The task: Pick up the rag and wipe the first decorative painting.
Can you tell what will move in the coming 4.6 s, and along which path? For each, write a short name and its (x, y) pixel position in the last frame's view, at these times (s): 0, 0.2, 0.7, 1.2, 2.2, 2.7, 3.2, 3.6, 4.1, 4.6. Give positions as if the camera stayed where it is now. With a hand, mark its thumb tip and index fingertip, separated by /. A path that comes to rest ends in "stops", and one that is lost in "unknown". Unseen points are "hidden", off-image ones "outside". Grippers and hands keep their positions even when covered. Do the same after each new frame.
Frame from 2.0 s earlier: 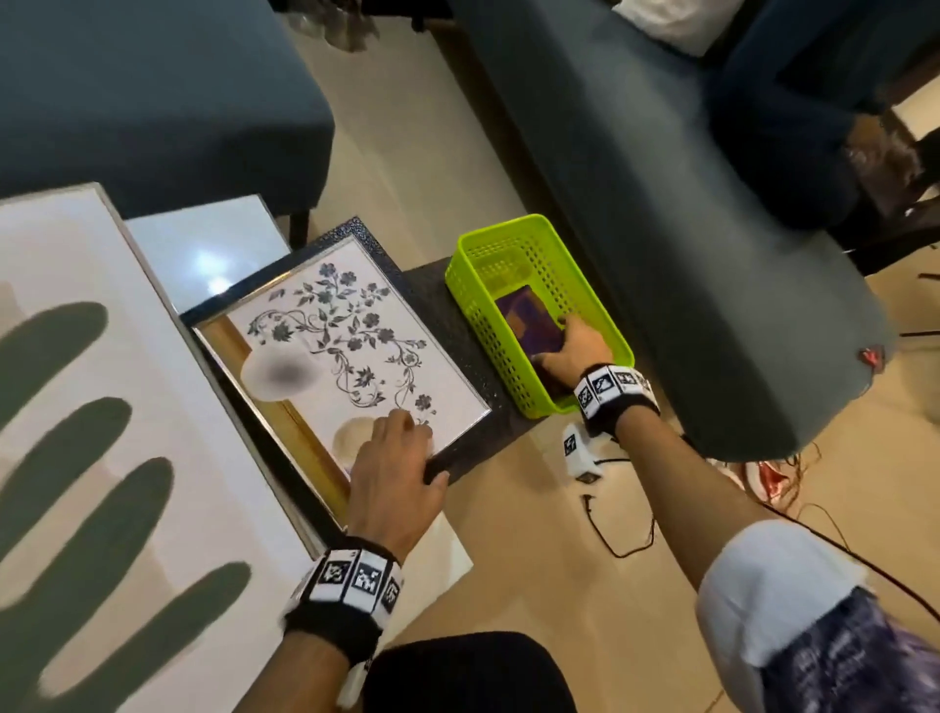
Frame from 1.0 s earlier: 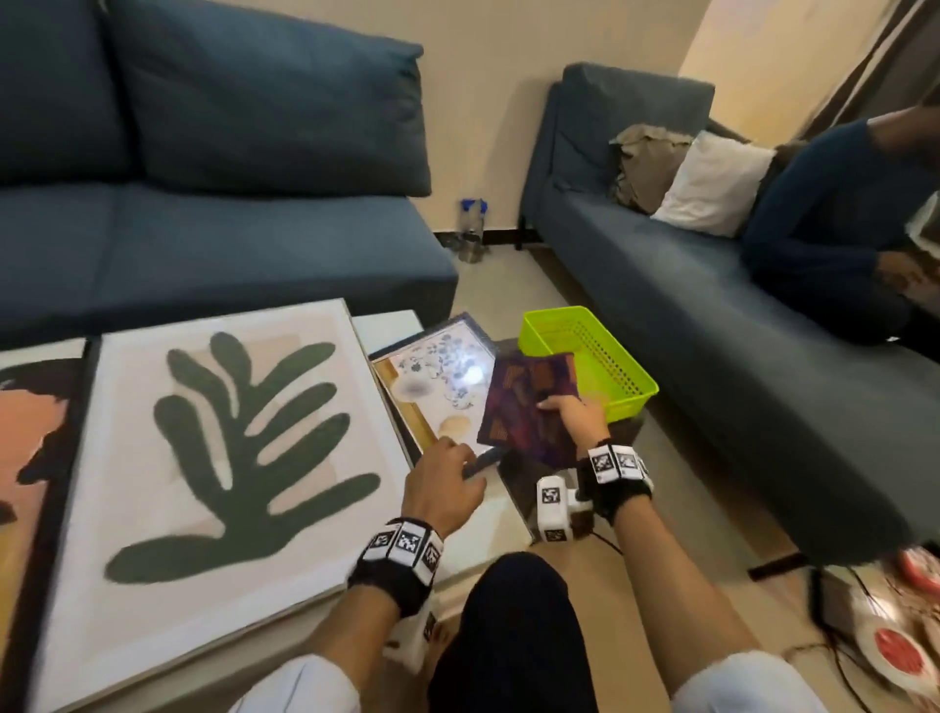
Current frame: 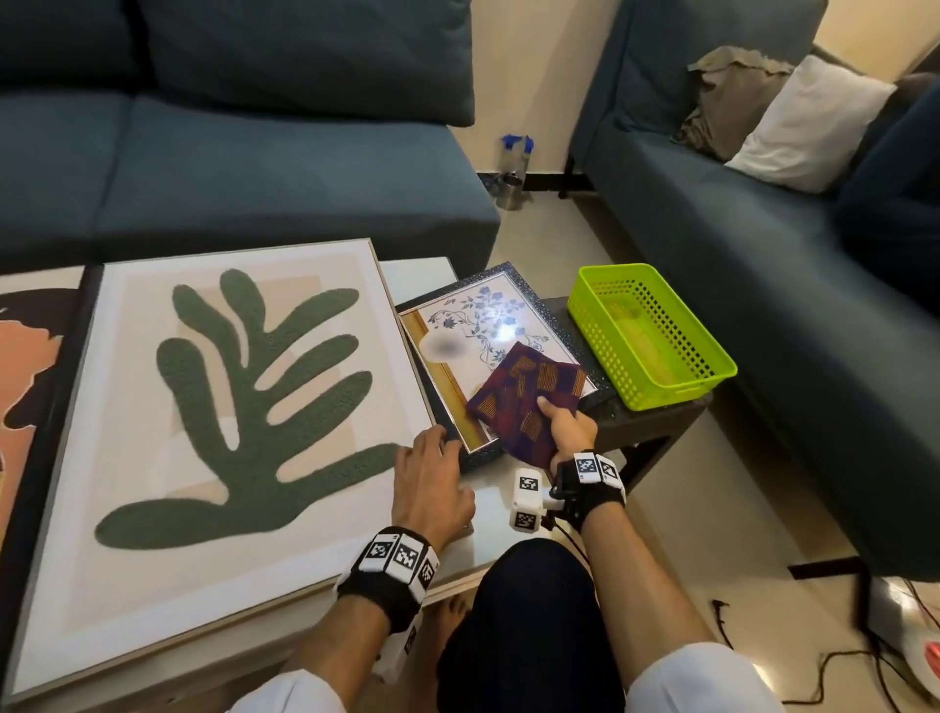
purple checkered rag: (524, 401) (532, 382) (545, 380) (543, 382) (485, 368) (417, 376) (407, 380) (368, 388) (323, 364) (318, 352)
small black-framed floral painting: (496, 357) (501, 341) (507, 349) (472, 347) (366, 366) (295, 386) (298, 477) (288, 517) (278, 493) (269, 493)
left hand: (464, 478)/(456, 436) (468, 481)/(451, 429) (461, 484)/(433, 418) (408, 390)/(412, 387) (307, 434)/(306, 410) (119, 466)/(168, 433) (66, 504)/(133, 475) (100, 555)/(156, 517) (98, 549)/(142, 506) (104, 543)/(142, 502)
right hand: (532, 404)/(539, 402) (541, 388)/(545, 380) (552, 387)/(559, 381) (552, 394)/(562, 387) (494, 378)/(499, 368) (423, 390)/(427, 377) (420, 387)/(410, 378) (376, 386)/(378, 376) (297, 399)/(348, 347) (330, 392)/(334, 359)

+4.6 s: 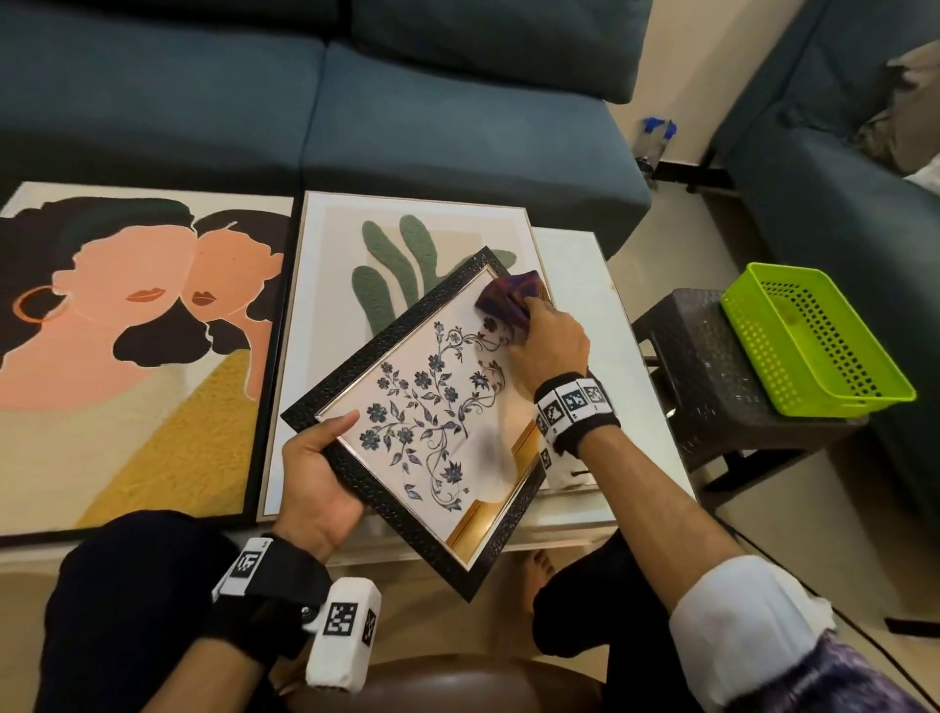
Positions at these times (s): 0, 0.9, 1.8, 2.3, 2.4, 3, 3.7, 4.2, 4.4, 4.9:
purple checkered rag: (510, 298) (559, 402) (592, 380) (623, 426) (618, 438) (667, 445) (651, 461) (635, 462) (631, 463) (618, 460)
small black-framed floral painting: (442, 413) (424, 394) (447, 382) (510, 388) (518, 392) (543, 413) (549, 411) (541, 405) (543, 400) (554, 415)
left hand: (359, 416)/(375, 393) (326, 395)/(350, 380) (432, 449)/(425, 398) (467, 420)/(476, 400) (468, 411)/(480, 395) (493, 420)/(503, 406) (505, 461)/(498, 412) (490, 444)/(481, 405) (490, 440)/(484, 403) (495, 407)/(513, 409)
right hand: (515, 336)/(521, 308) (551, 425)/(562, 406) (558, 396)/(576, 382) (594, 430)/(611, 420) (591, 440)/(605, 433) (670, 468)/(670, 455) (653, 495)/(652, 457) (653, 507)/(648, 461) (650, 510)/(644, 462) (637, 498)/(615, 456)

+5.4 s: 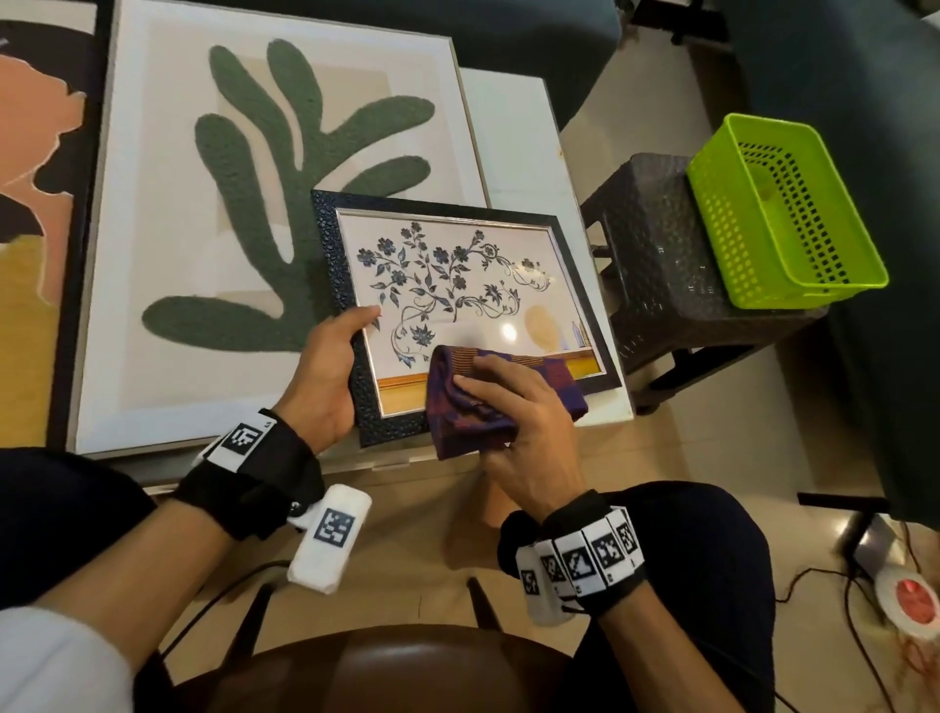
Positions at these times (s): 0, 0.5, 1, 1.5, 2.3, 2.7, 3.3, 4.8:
purple checkered rag: (485, 400) (451, 421) (447, 423) (495, 399) (478, 378) (488, 360) (479, 343) (476, 315)
small black-framed floral painting: (460, 309) (460, 308) (462, 307) (460, 308) (460, 313) (461, 316) (463, 317) (469, 335)
left hand: (380, 315)/(402, 309) (383, 314)/(400, 311) (382, 311)/(403, 312) (384, 311)/(405, 310) (393, 318)/(412, 317) (399, 322)/(421, 319) (391, 316)/(424, 315) (368, 291)/(419, 298)
right hand: (472, 439)/(463, 379) (433, 450)/(424, 390) (425, 458)/(418, 401) (483, 424)/(471, 374) (485, 423)/(457, 352) (496, 408)/(468, 334) (489, 395)/(454, 319) (477, 360)/(451, 292)

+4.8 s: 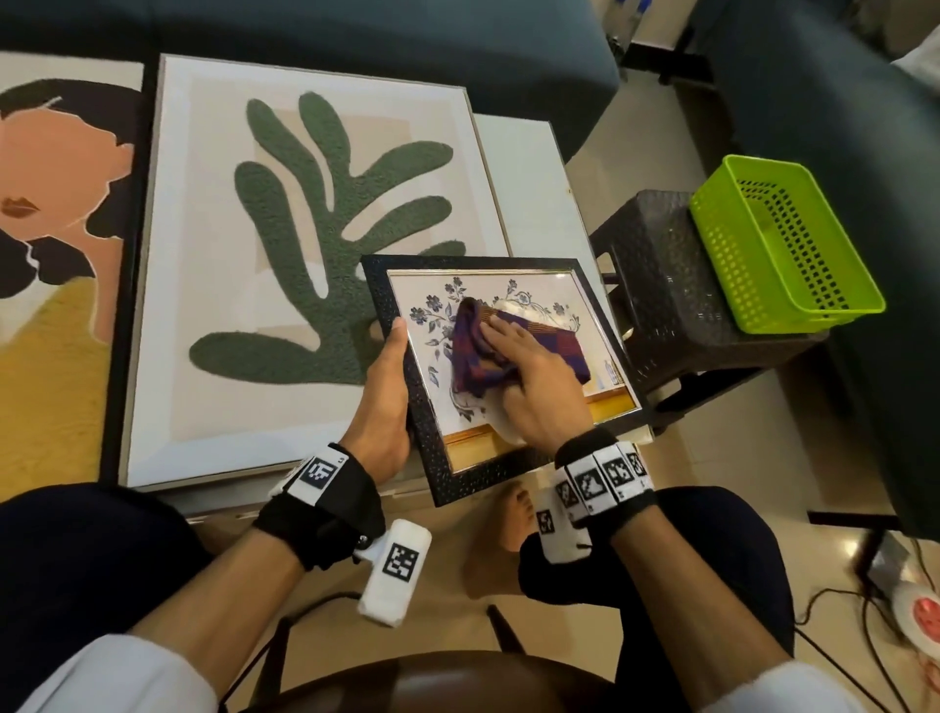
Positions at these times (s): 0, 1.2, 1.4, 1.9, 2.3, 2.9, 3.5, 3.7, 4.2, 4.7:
purple checkered rag: (505, 345) (469, 362) (484, 345) (496, 338) (472, 341) (470, 320) (457, 299) (487, 295) (496, 311) (530, 297)
right hand: (508, 388)/(481, 324) (479, 398)/(439, 329) (490, 386)/(455, 314) (498, 377)/(466, 314) (482, 379)/(441, 319) (485, 358)/(442, 301) (483, 333)/(441, 277) (511, 328)/(477, 274) (521, 348)/(475, 295) (553, 330)/(513, 278)

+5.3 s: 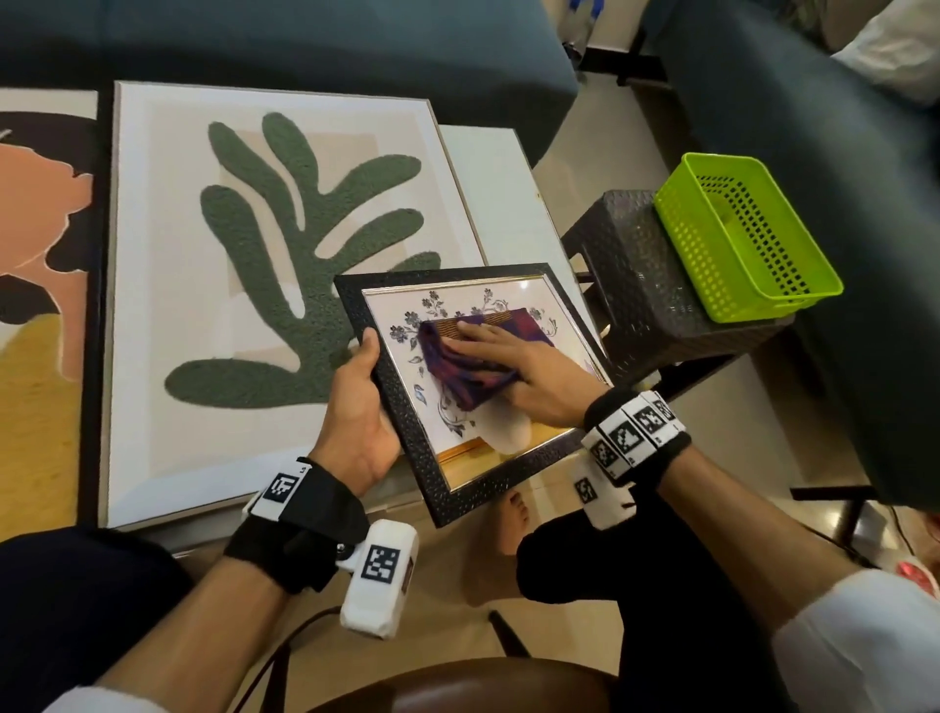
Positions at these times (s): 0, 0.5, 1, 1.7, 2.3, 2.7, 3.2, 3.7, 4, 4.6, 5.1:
purple checkered rag: (476, 354) (517, 326) (489, 373) (496, 401) (535, 394) (515, 422) (543, 404) (524, 440) (533, 442) (550, 446) (526, 451)
right hand: (510, 384)/(452, 341) (529, 360)/(493, 309) (514, 408)/(462, 355) (519, 440)/(470, 379) (559, 432)/(511, 371) (537, 461)/(483, 404) (561, 450)/(520, 384) (538, 482)/(492, 420) (553, 485)/(503, 421) (570, 484)/(520, 426) (549, 487)/(498, 436)

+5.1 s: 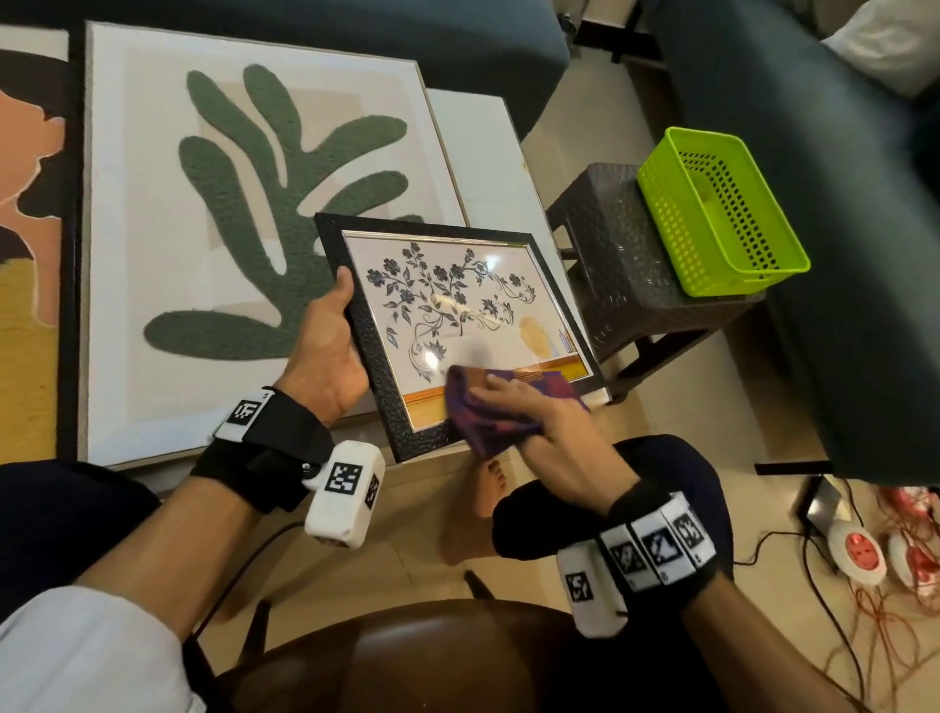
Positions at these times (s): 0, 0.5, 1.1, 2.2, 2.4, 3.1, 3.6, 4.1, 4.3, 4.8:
purple checkered rag: (501, 407) (536, 372) (542, 380) (549, 352) (552, 348) (542, 332) (545, 326) (517, 335) (537, 320) (532, 310)
small black-framed floral painting: (454, 326) (454, 325) (456, 306) stops
left hand: (348, 274)/(393, 272) (388, 307)/(394, 282) (389, 300)/(395, 277) stops
right hand: (522, 442)/(474, 392) (559, 412)/(526, 357) (562, 421)/(524, 369) (562, 386)/(537, 336) (567, 382)/(543, 329) (544, 370)/(528, 314) (547, 358)/(532, 307) (524, 373)/(498, 318) (539, 353)/(527, 300) (531, 340)/(522, 291)

